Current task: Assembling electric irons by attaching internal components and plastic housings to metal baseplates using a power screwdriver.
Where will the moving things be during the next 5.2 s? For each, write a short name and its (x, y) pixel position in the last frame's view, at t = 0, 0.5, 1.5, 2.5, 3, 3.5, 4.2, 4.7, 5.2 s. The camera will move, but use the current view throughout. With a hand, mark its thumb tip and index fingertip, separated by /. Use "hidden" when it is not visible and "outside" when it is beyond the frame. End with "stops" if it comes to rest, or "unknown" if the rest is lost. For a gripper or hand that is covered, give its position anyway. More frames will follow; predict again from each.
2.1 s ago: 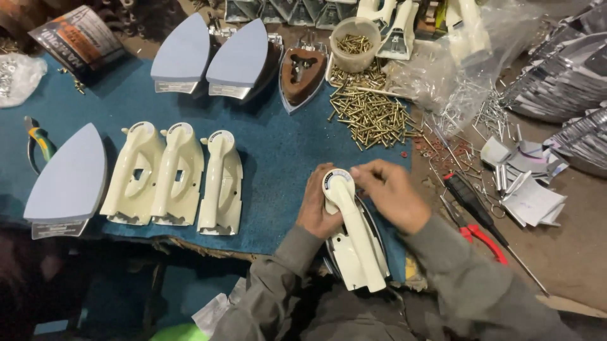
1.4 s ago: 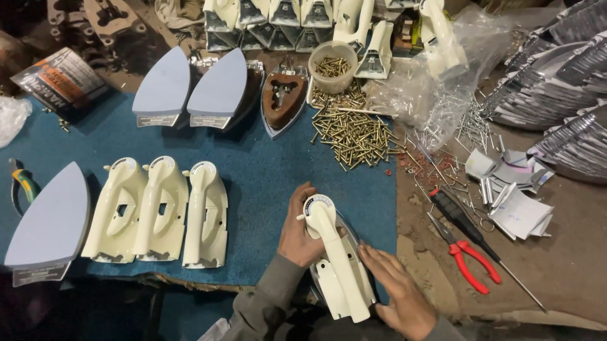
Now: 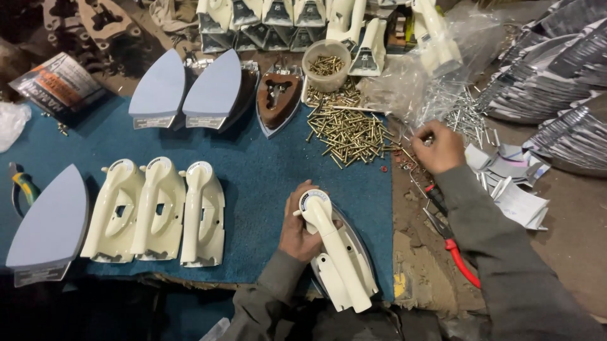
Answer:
cream electric iron with blue soleplate: (337, 251) (333, 252) (384, 250) (382, 251) (386, 251) (390, 251) (382, 253) (391, 267) (381, 256)
black screwdriver with red cap: (437, 201) (437, 201) (437, 201) (525, 198) (505, 258) (448, 256) (465, 287) (469, 236) (495, 281)
small brass screw: hidden (350, 243) (402, 250) (392, 251) (392, 251) (396, 252) hidden hidden hidden
left hand: (342, 223)/(316, 189) (340, 222)/(314, 190) (387, 222)/(372, 184) (383, 220)/(370, 186) (385, 220)/(372, 186) (387, 219)/(375, 187) (381, 217)/(372, 183) (377, 217)/(367, 183) (379, 224)/(366, 188)
right hand: (409, 147)/(411, 143) (350, 244)/(345, 235) (414, 251)/(412, 237) (502, 228)/(513, 206) (454, 259)/(472, 249) (422, 260)/(417, 222) (445, 290)/(451, 215) (455, 281)/(444, 233) (467, 251)/(437, 231)

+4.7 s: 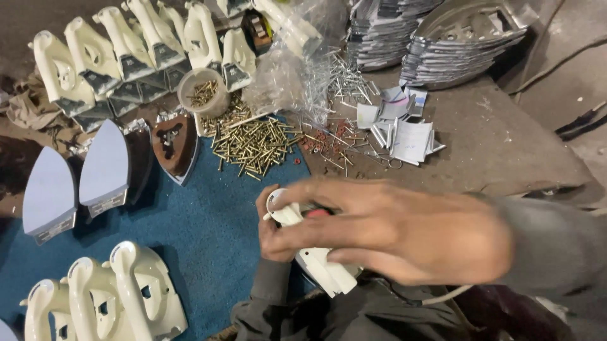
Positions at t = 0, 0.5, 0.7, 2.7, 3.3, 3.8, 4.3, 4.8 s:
cream electric iron with blue soleplate: (318, 256) (311, 249) (302, 242) (299, 235) stops
black screwdriver with red cap: (318, 215) (348, 245) (335, 246) (311, 170) stops
small brass screw: hidden hidden hidden hidden hidden hidden (334, 219) (330, 231)
right hand: (309, 265)/(267, 236) (284, 244)/(269, 234) (337, 300)/(258, 325) (295, 133)/(300, 131) (337, 114)/(338, 117) (334, 93)/(330, 92) (334, 227)/(332, 216) (332, 230)/(343, 221)

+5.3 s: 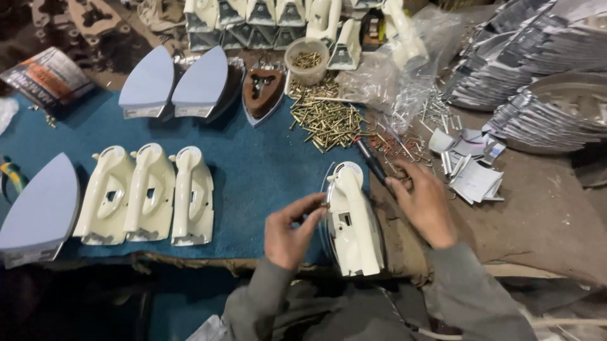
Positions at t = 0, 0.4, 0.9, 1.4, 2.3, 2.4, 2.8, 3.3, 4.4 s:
black screwdriver with red cap: (378, 172) (462, 130) (409, 200) (391, 204) (382, 198) (384, 199) (377, 204) (372, 198) (386, 187)
small brass screw: (324, 205) (345, 218) (349, 225) (343, 223) hidden hidden hidden (331, 219) (327, 214)
left hand: (330, 216)/(328, 196) (343, 223)/(340, 212) (344, 230)/(342, 220) (312, 230)/(300, 206) (360, 221)/(360, 204) (361, 223)/(363, 207) (359, 225)/(359, 210) (317, 247)/(308, 213) (350, 308)/(323, 248)
right hand: (387, 187)/(393, 170) (435, 157)/(443, 137) (380, 217)/(392, 196) (345, 222)/(366, 199) (389, 214)/(365, 176) (389, 218)/(367, 179) (382, 221)/(355, 184) (349, 214)/(346, 161) (383, 214)/(332, 198)

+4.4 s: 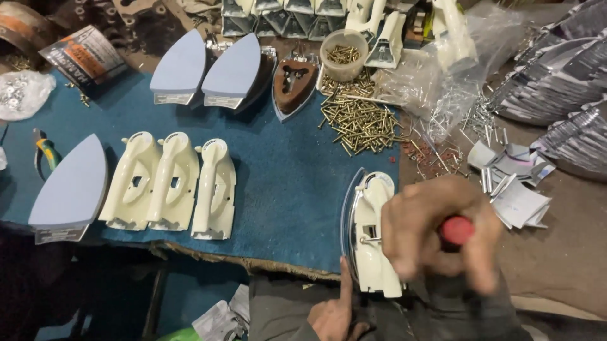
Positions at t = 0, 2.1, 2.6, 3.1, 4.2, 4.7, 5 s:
black screwdriver with red cap: (446, 233) (418, 256) (472, 233) hidden (439, 234) (478, 220) (460, 203)
left hand: (368, 326)/(344, 260) (374, 313)/(331, 257) (356, 293)/(351, 278) (359, 289)/(362, 283) (365, 296)/(346, 304) (373, 287)/(350, 292) (373, 284)/(349, 292)
right hand: (455, 282)/(391, 250) (493, 247)/(501, 226) (581, 189)/(562, 161) (468, 273)/(430, 279) (498, 215)/(478, 226) (469, 230)/(441, 212) (480, 233)/(484, 179)

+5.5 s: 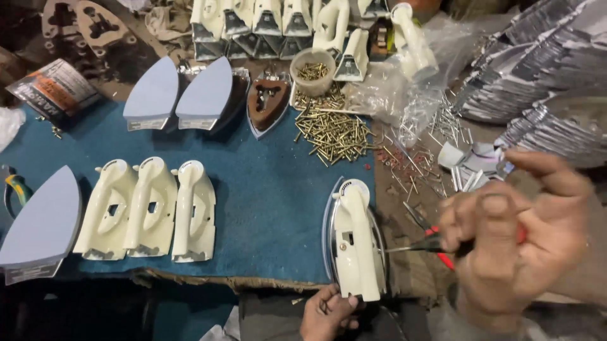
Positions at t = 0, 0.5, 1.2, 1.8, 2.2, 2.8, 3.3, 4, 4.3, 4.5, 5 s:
cream electric iron with blue soleplate: (355, 241) (346, 249) (369, 300) (363, 269) (461, 262) (351, 246) (351, 239) stops
black screwdriver with red cap: (436, 244) (438, 215) stops
left hand: (353, 298)/(348, 292) (308, 293)/(320, 293) (294, 182)/(304, 171) (303, 290)/(316, 281) (328, 339)/(399, 299) (337, 307)/(336, 291) (337, 316)/(340, 307) outside outside (362, 322)/(372, 321) (358, 291)/(361, 304)
right hand: (468, 180)/(485, 153) (346, 248)/(339, 234) (381, 294)/(376, 286) (381, 261)/(375, 263) (460, 254)/(429, 243) (355, 236)/(350, 222) outside outside (394, 337)/(389, 338) (380, 320)/(372, 316) (377, 307)/(378, 313)

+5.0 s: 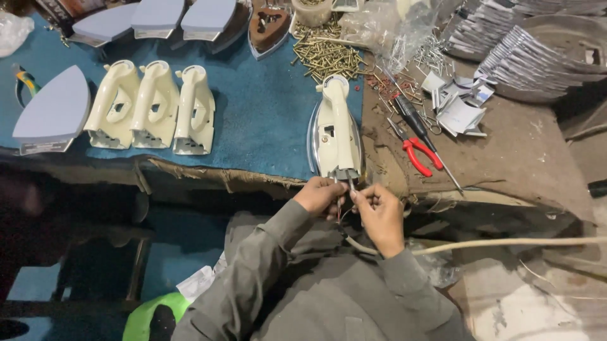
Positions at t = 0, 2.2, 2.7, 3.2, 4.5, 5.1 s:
cream electric iron with blue soleplate: (335, 130) (335, 130) (335, 130) (335, 130) (336, 153) (330, 161)
curved metal label plate: (432, 82) (432, 82) (432, 82) (437, 59) (334, 161) (326, 164)
right hand: (358, 191)/(359, 198) (358, 76)/(365, 73) (393, 71)/(396, 60) (453, 63)/(446, 53) (351, 163)/(353, 158) (339, 160)/(355, 163)

